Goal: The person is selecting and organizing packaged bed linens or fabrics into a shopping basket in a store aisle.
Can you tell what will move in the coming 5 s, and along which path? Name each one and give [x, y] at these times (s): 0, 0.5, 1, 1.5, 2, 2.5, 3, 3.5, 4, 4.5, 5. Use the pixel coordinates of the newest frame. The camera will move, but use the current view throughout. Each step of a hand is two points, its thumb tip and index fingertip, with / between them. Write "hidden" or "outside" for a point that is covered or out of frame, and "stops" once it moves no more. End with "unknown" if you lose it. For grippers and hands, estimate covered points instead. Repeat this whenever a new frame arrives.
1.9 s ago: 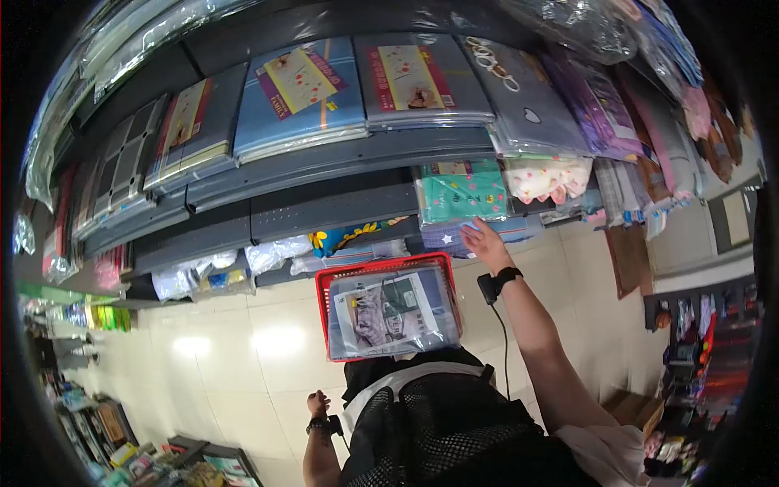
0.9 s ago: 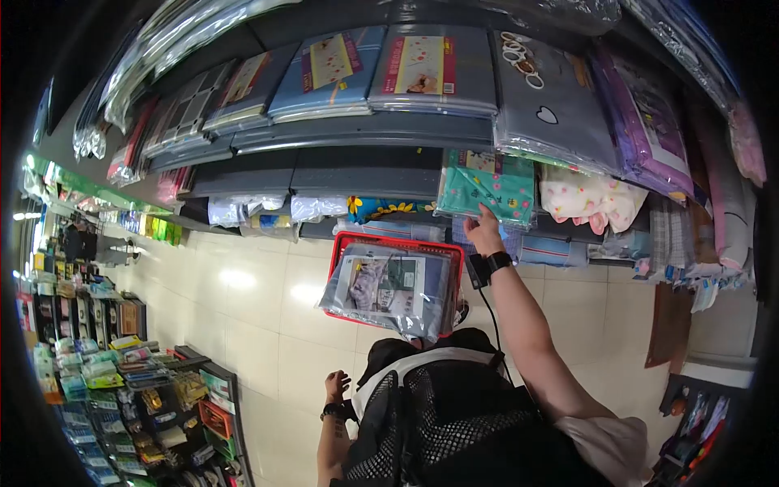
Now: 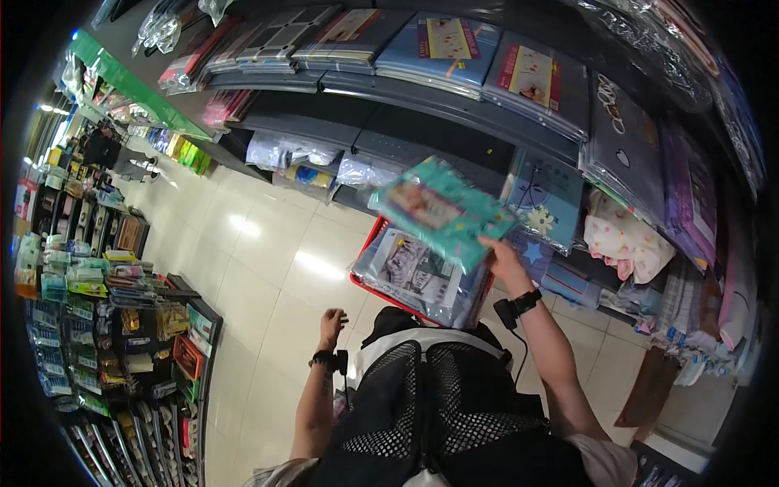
green floral packaged bed linen: [443, 212] [429, 268] [428, 272] [431, 272] [427, 273] [427, 271] [427, 271] [427, 271] hidden hidden hidden
blue flower-print packaged bed linen: [543, 198] [543, 198] [543, 198] [543, 198] [543, 198] [543, 198] [541, 197] [536, 191] [415, 267] [423, 269] [425, 270]
left hand: [340, 311]/[342, 311] [378, 270]/[374, 249] [398, 284]/[397, 247] [400, 280]/[410, 233] [406, 278]/[415, 236] [388, 298]/[387, 289] [352, 358]/[348, 358] [350, 340]/[346, 338] [343, 294]/[339, 288] [391, 276]/[390, 253] [390, 282]/[390, 261]
right hand: [481, 239]/[482, 232] [471, 291]/[472, 284] [454, 302]/[474, 259] [454, 298]/[469, 254] [454, 294]/[469, 253] [539, 225]/[529, 225] [539, 221]/[537, 227] [544, 200]/[543, 202] [467, 286]/[467, 278] [474, 289]/[487, 274] [457, 303]/[467, 285]

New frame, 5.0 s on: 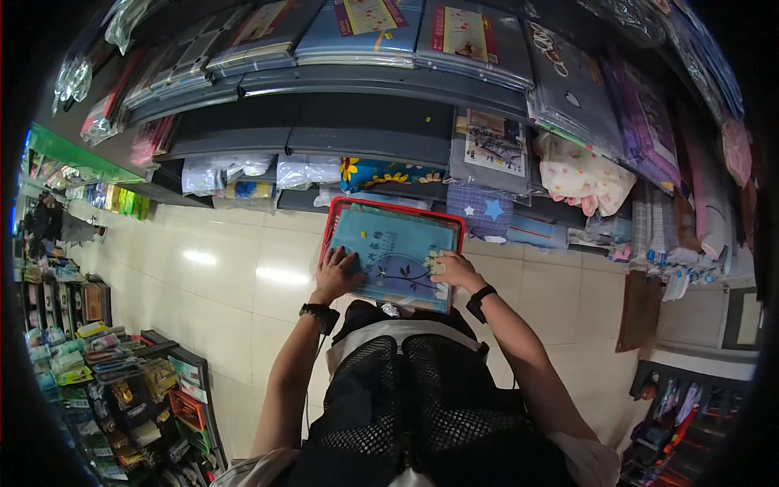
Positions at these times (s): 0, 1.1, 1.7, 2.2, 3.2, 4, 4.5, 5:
blue flower-print packaged bed linen: [392, 256] [430, 220] stops
grey packaged bed linen with orange photo label: [491, 149] [491, 144] [471, 145] [389, 253] stops
left hand: [360, 278]/[353, 256] [331, 363]/[333, 372] [339, 359]/[339, 364] [322, 315]/[316, 313] unknown
right hand: [434, 280]/[438, 259] [492, 157]/[483, 170] [491, 164]/[485, 164] [445, 266]/[443, 263] [436, 267]/[434, 263] stops

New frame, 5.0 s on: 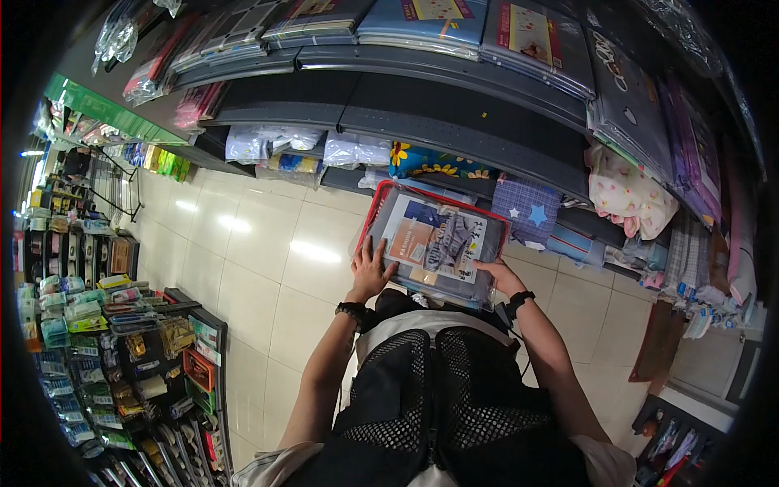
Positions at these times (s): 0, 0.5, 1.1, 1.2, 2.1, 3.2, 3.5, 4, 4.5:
grey packaged bed linen with orange photo label: [436, 243] [434, 244] [428, 246] [430, 244] [392, 284] [245, 300] [215, 245] [220, 166] [251, 111]
left hand: [395, 266]/[383, 241] [395, 266]/[383, 241] [370, 276]/[357, 262] [370, 298]/[366, 295] [361, 331]/[373, 315] [212, 323]/[220, 316] [186, 266]/[195, 260] [192, 190]/[198, 181] [220, 129]/[218, 125]
right hand: [476, 262]/[474, 260] [476, 264]/[474, 259] [475, 262]/[473, 257] [479, 260]/[476, 258] [432, 334]/[421, 316] [243, 291]/[246, 276] [219, 232]/[223, 217] [226, 156]/[233, 138] [256, 112]/[270, 99]

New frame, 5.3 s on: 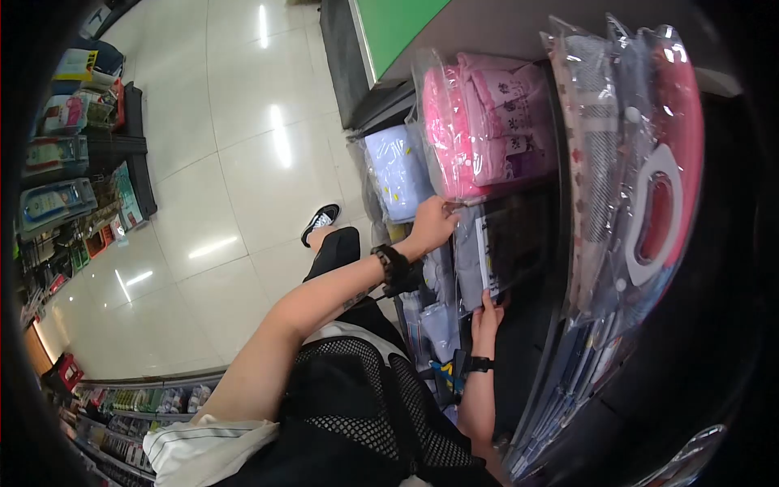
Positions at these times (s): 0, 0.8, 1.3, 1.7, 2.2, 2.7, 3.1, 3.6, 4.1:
blue flower-print packaged bed linen: [421, 379] [421, 379] [421, 379] [421, 379] [379, 389] [391, 414] [421, 372] [440, 356] [460, 247]
left hand: [460, 216]/[455, 204] [458, 233]/[444, 230] [369, 237]/[357, 244] [352, 237]/[329, 242] [409, 297]/[396, 293] [401, 322]/[394, 316] [466, 392]/[453, 392] [453, 421]/[464, 391] [476, 268]/[482, 239]
right hand: [485, 292]/[499, 287] [489, 298]/[493, 293] [427, 384]/[419, 385] [405, 423]/[408, 427] [394, 436]/[384, 439] [423, 465]/[427, 466] [451, 458]/[463, 448] [468, 451]/[492, 433] [505, 310]/[507, 300]

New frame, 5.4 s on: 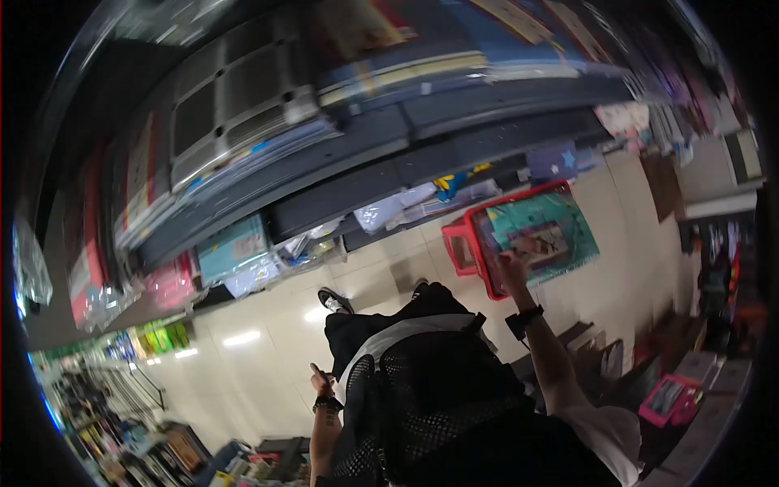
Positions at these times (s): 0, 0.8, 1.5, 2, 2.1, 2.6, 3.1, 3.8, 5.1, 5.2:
green floral packaged bed linen: [542, 234] [542, 234] [553, 237] [551, 230] [561, 227] [444, 260] [315, 375] [262, 330] [429, 265] [430, 266]
blue flower-print packaged bed linen: [234, 250] [234, 250] [234, 250] [234, 250] [234, 250] [234, 250] [234, 250] [234, 250] [219, 258] [219, 260]
left hand: [311, 361]/[327, 374] [329, 323]/[333, 330] [327, 326]/[329, 329] [322, 340]/[325, 345] [319, 340]/[322, 343] [318, 299]/[314, 290] [342, 338]/[329, 309] [289, 357]/[282, 345] [221, 230]/[213, 219] [215, 230]/[210, 220]
right hand: [498, 260]/[502, 256] [544, 264]/[554, 277] [550, 269]/[555, 273] [558, 261]/[561, 257] [569, 239]/[572, 233] [494, 252]/[479, 220] [399, 312]/[358, 321] [347, 299]/[335, 285] [452, 314]/[458, 283] [451, 314]/[457, 282]

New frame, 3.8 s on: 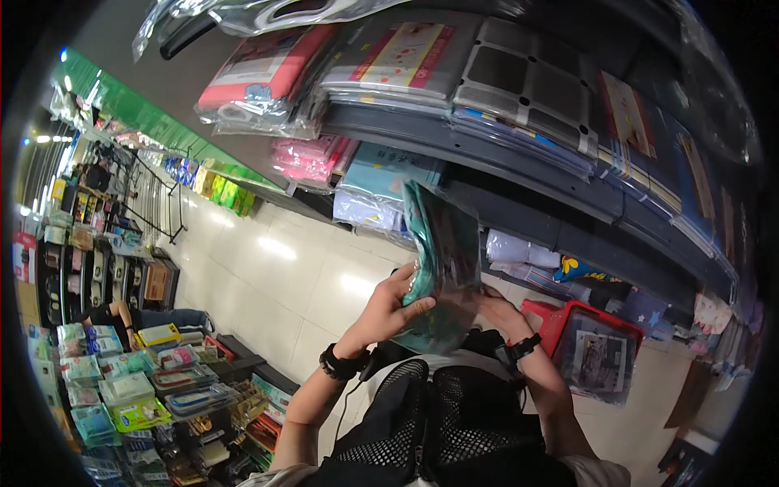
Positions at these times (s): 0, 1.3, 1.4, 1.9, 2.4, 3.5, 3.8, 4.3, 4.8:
green floral packaged bed linen: [438, 265] [543, 330] [543, 331] [542, 330] [552, 334] [507, 289] [451, 268] [392, 195] [401, 175]
left hand: [434, 304]/[435, 290] [407, 159]/[407, 145] [404, 155]/[404, 144] [437, 213]/[438, 179] [404, 178]/[402, 173] [437, 243]/[445, 241] [402, 287]/[394, 258] [329, 204]/[305, 187] [345, 388]/[344, 392]
right hand: [475, 295]/[469, 277] [537, 364]/[553, 345] [537, 364]/[553, 345] [538, 363]/[553, 344] [546, 365]/[560, 347] [543, 323]/[551, 296] [496, 301]/[496, 268] [438, 183]/[437, 165] [429, 153]/[436, 144]

